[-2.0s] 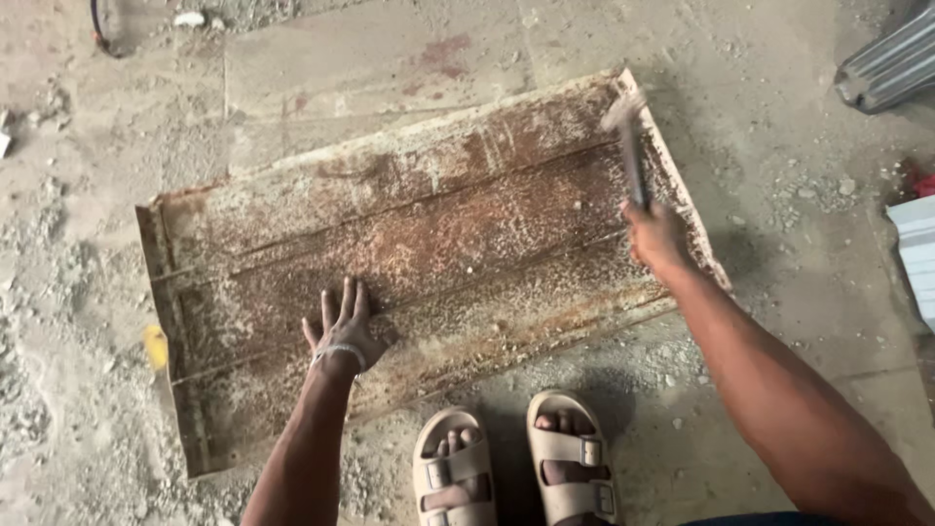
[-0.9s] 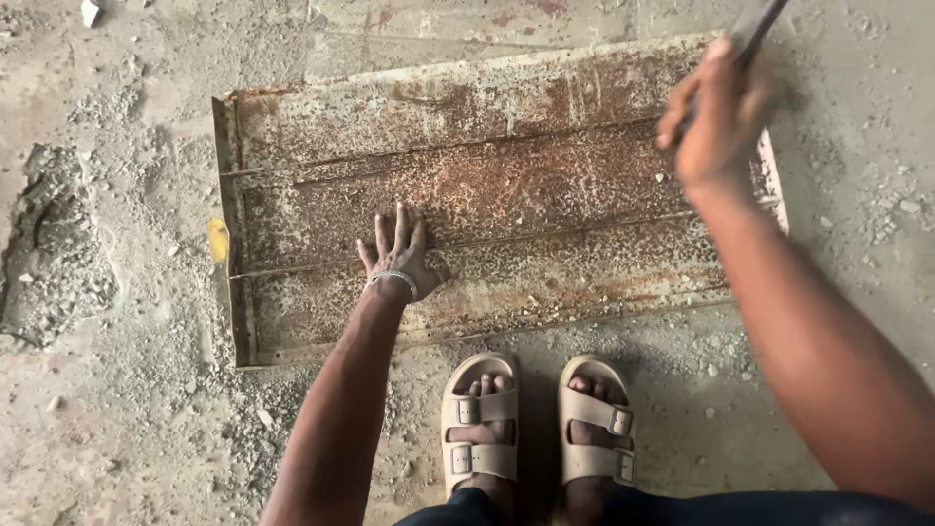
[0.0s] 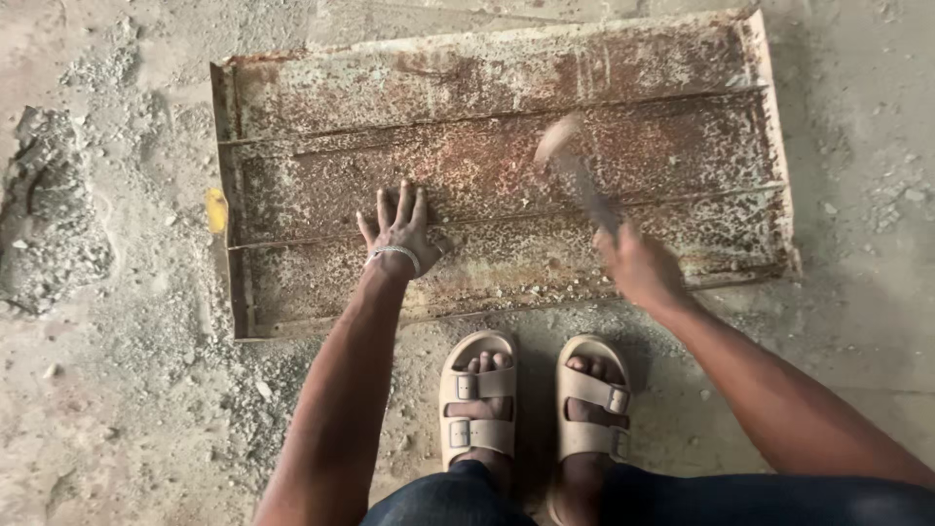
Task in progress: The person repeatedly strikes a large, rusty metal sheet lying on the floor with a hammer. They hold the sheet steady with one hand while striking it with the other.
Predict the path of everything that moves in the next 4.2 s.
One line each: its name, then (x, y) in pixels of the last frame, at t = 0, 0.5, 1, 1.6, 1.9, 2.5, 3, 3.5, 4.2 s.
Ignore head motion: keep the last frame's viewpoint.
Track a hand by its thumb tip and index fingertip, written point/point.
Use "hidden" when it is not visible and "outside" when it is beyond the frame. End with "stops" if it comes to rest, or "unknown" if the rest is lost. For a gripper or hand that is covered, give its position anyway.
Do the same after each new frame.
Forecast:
metal hammer: (581, 183) (814, 65) (663, 72) (564, 124) outside (600, 32) (523, 154) (500, 188) (349, 49)
large rusty metal sheet: (500, 175) (500, 174) (509, 173) (510, 173) (510, 169) (507, 164) (526, 168) (523, 163) (531, 165)
left hand: (458, 243)/(420, 191) (458, 245)/(419, 187) (456, 246)/(422, 187) (451, 253)/(420, 183) (457, 258)/(422, 187) (450, 257)/(419, 187) (461, 239)/(421, 193) (488, 235)/(493, 235) (393, 128)/(381, 132)
right hand: (600, 230)/(617, 241) (732, 135)/(708, 157) (662, 151)/(659, 167) (577, 176)/(585, 189) (663, 28)/(637, 43) (612, 101)/(599, 120) (538, 216)/(547, 222) (506, 265)/(504, 252) (547, 248)/(561, 201)

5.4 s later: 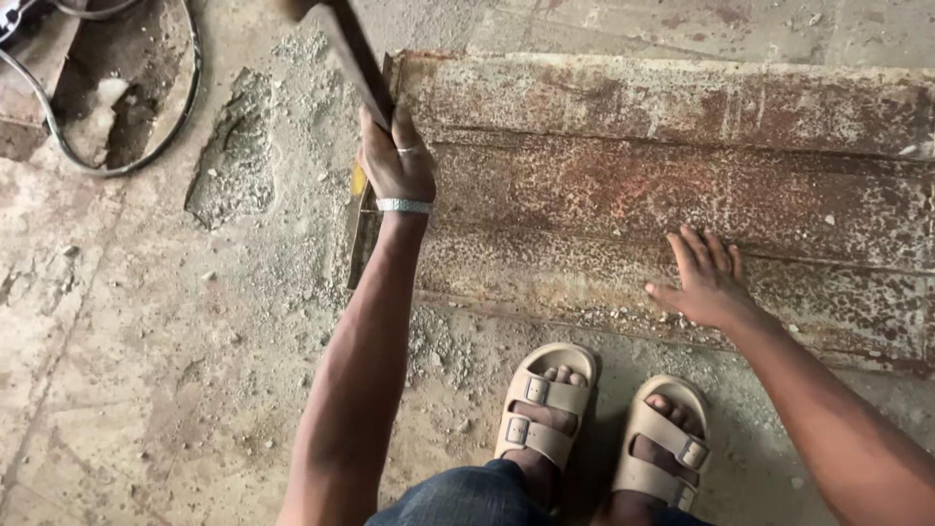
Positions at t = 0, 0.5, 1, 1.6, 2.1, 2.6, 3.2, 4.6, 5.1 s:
metal hammer: (351, 51) (380, 104) (385, 146) (369, 162) (288, 62) (347, 50) (381, 114) (464, 98) (494, 150)
left hand: (401, 117)/(400, 122) (392, 159)/(389, 182) (396, 172)/(383, 196) (382, 187)/(360, 199) (323, 127)/(312, 125) (359, 124)/(368, 131) (401, 161)/(397, 179) (467, 148)/(458, 178) (492, 182)/(471, 196)

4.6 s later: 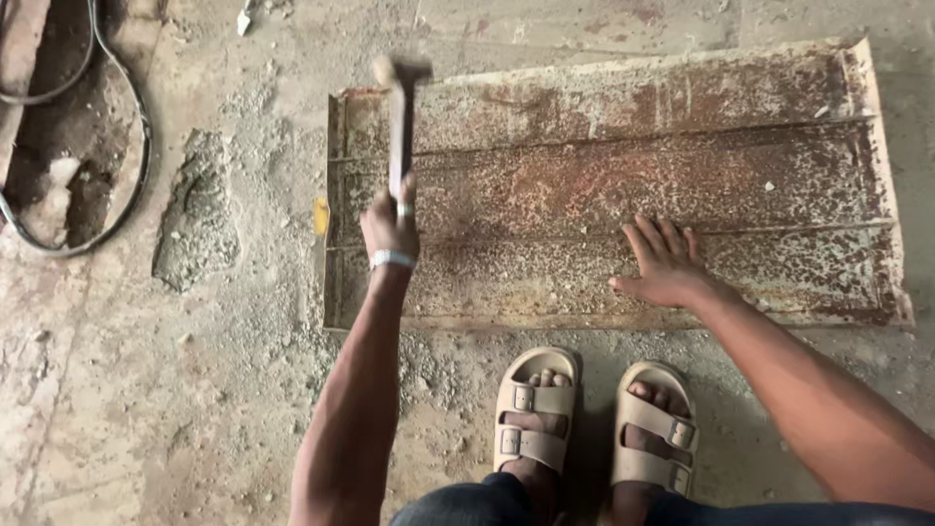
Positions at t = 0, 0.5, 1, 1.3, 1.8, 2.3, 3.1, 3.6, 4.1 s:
metal hammer: (402, 131) (443, 173) (475, 104) (483, 147) (500, 162) (458, 51) (638, 224) (769, 31) (713, 67)
large rusty metal sheet: (605, 190) (596, 199) (606, 191) (623, 197) (608, 196) (602, 198) (599, 193) stops
left hand: (412, 178)/(411, 206) (446, 204)/(429, 220) (481, 145)/(466, 161) (472, 188)/(456, 208) (492, 201)/(471, 207) (517, 120)/(502, 99) (617, 283)/(611, 264) (540, 245)/(523, 202) (546, 252)/(526, 207)
right hand: (617, 284)/(633, 228) (616, 281)/(630, 227) (617, 277)/(635, 220) (621, 280)/(640, 224) (618, 279)/(636, 223) (618, 282)/(637, 227) (637, 242)/(632, 249) (794, 55)/(719, 75) (735, 98)/(701, 155)

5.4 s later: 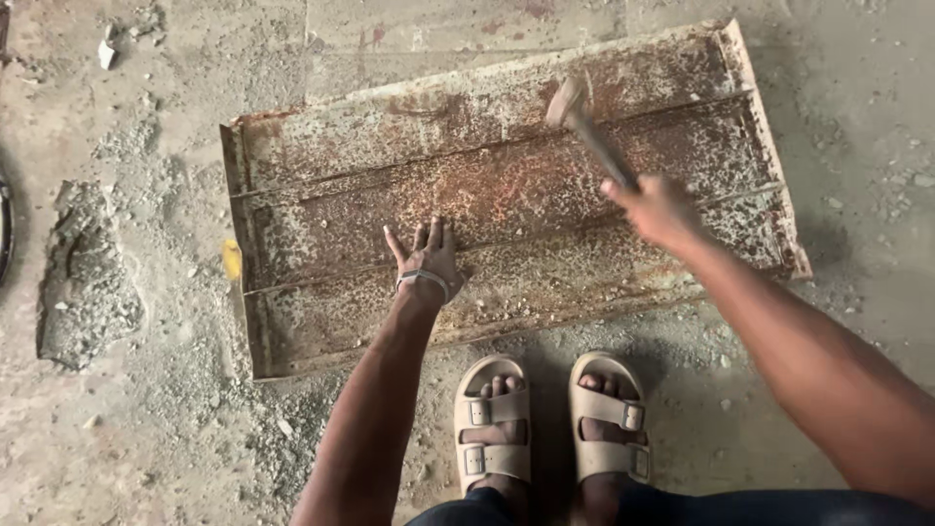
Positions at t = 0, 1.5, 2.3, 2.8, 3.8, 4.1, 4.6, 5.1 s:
metal hammer: (596, 143) (677, 110) (742, 66) (719, 112) (928, 2) (735, 142) outside (839, 61)
large rusty metal sheet: (508, 202) (491, 212) (464, 212) (479, 213) stops
right hand: (609, 186)/(627, 212) (671, 168)/(676, 191) (721, 127)/(727, 153) (711, 159)/(719, 177) (870, 38)/(866, 40) (731, 195)/(741, 210) (884, 52)/(873, 57) (807, 126)/(803, 134)

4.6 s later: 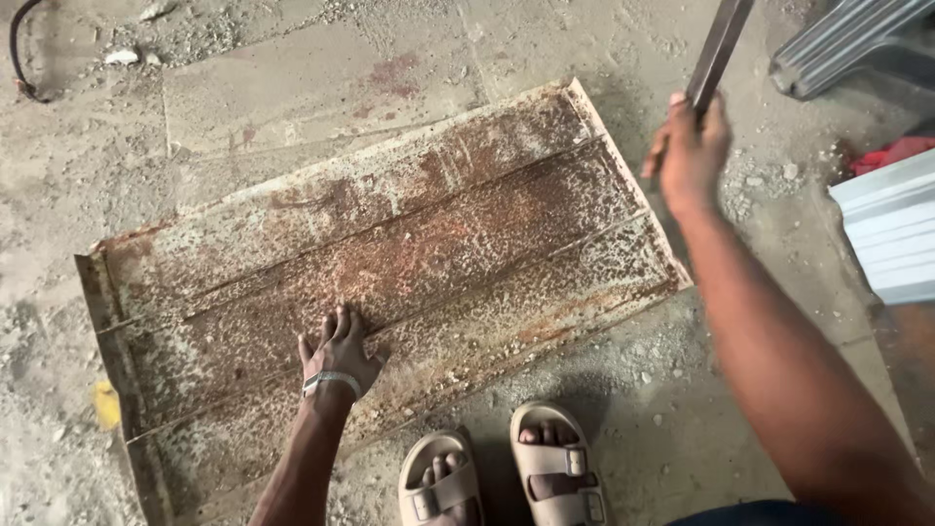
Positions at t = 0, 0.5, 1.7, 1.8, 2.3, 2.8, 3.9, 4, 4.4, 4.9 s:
metal hammer: (722, 44) (652, 111) (587, 169) (569, 149) (703, 27) (645, 39) (612, 115) (591, 126) (716, 10) (560, 164)
large rusty metal sheet: (380, 300) (381, 301) (379, 304) (378, 298) (377, 298) (380, 295) (371, 290) (372, 293) (386, 286) (407, 282)
left hand: (393, 343)/(358, 305) (392, 351)/(351, 307) (388, 359)/(353, 313) (383, 357)/(351, 310) (389, 357)/(354, 310) (387, 356)/(354, 307) (400, 343)/(374, 302) (398, 348)/(376, 305) (397, 344)/(374, 305) (379, 343)/(332, 266)
right hand: (678, 103)/(673, 107) (644, 166)/(645, 172) (601, 188)/(619, 186) (601, 174)/(625, 187) (657, 84)/(696, 64) (648, 95)/(646, 108) (604, 139)/(623, 142) (599, 161)/(615, 174) (698, 21)/(691, 14) (572, 195)/(597, 213)

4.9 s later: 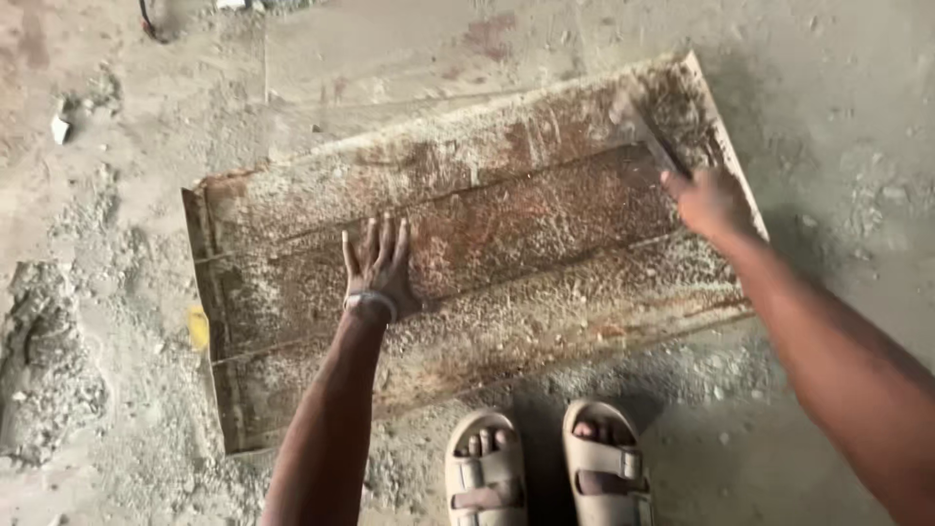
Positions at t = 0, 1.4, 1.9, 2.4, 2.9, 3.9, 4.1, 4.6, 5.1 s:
metal hammer: (653, 140) (515, 163) (541, 55) (491, 100) (505, 188) (543, 213) (533, 245) (520, 207) (574, 189)
large rusty metal sheet: (470, 248) (472, 233) (470, 237) (466, 235) (469, 235) (463, 233) (462, 237) (463, 198) (453, 153)
left hand: (436, 306)/(398, 222) (431, 301)/(393, 230) (438, 306)/(399, 230) (436, 302)/(396, 238) (433, 302)/(393, 237) (429, 295)/(391, 238) (439, 296)/(398, 247) (424, 257)/(402, 214) (411, 284)/(392, 256)
right hand: (661, 176)/(685, 199) (545, 215)/(564, 220) (527, 94)/(530, 96) (522, 155)/(535, 177) (533, 229)/(557, 230) (565, 252)/(560, 265) (556, 274)/(543, 293) (528, 226)/(525, 247) (585, 249)/(599, 243)

